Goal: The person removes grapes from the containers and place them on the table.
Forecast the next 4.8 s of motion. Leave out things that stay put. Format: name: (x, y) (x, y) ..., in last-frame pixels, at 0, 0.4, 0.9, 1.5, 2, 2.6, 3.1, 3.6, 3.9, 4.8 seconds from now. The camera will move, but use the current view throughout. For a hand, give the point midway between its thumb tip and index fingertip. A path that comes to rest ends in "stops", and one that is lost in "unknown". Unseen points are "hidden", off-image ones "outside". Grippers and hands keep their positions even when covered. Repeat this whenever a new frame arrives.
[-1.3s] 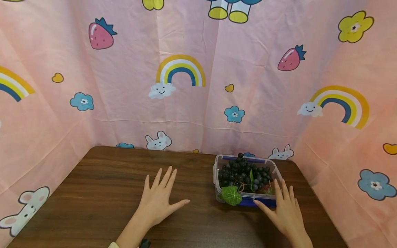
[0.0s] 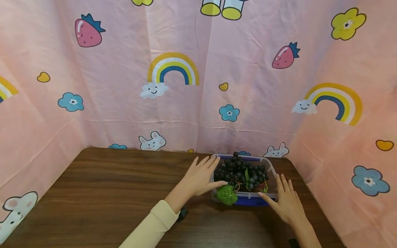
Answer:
large black grape bunch with green leaves: (233, 175) (233, 175) (233, 175) (233, 175) (236, 175) (237, 175) (237, 176) (236, 176) (236, 174) (234, 164)
left hand: (217, 169) (224, 165) (229, 161) (231, 161) (230, 162) (230, 162) (231, 163) (229, 159) (229, 158) (231, 144)

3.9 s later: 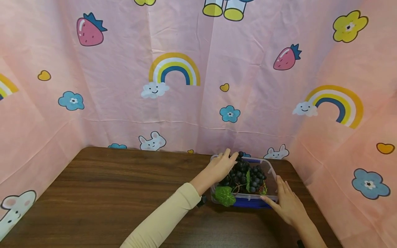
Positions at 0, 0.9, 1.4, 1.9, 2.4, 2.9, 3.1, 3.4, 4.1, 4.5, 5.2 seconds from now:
large black grape bunch with green leaves: (236, 175) (235, 165) (230, 159) (223, 155) (213, 153) (203, 150) (200, 149) (191, 147) (174, 148) (164, 148) (149, 149)
left hand: (230, 159) (231, 145) (227, 138) (221, 135) (210, 133) (200, 130) (197, 129) (188, 127) (170, 128) (159, 129) (143, 130)

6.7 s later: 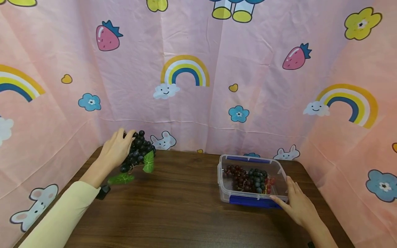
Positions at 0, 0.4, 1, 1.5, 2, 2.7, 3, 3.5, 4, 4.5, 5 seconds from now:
large black grape bunch with green leaves: (136, 153) (135, 159) (130, 167) (130, 167) (129, 160) (126, 161) stops
left hand: (128, 136) (125, 143) (120, 151) (121, 151) (120, 154) (125, 159) (132, 162) (146, 164) (167, 163) (189, 164) (207, 165)

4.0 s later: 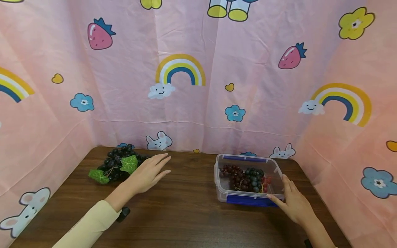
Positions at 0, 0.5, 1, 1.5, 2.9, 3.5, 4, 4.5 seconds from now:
left hand: (163, 164) (185, 165) (203, 166) (220, 168) (251, 179) (253, 184) (252, 187) (251, 183)

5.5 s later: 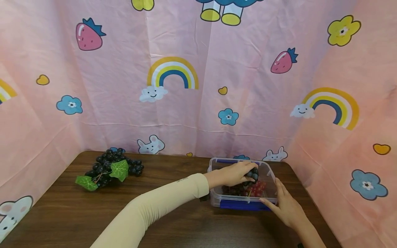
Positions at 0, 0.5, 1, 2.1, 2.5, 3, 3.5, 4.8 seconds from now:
small blue-black grape bunch: (251, 177) (250, 173) (247, 168) (232, 152) (221, 150) (208, 149) (195, 150) (177, 147)
left hand: (250, 175) (251, 170) (248, 164) (234, 147) (224, 145) (210, 143) (197, 144) (178, 140)

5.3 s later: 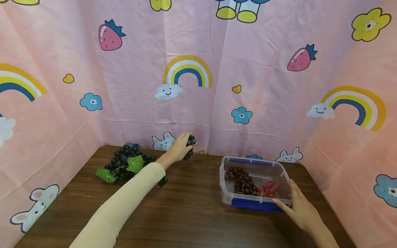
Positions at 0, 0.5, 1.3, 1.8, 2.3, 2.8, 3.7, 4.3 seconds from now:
small blue-black grape bunch: (190, 146) (189, 148) (190, 163) (189, 168) stops
left hand: (188, 140) (187, 142) (187, 167) (191, 176) (192, 175) unknown

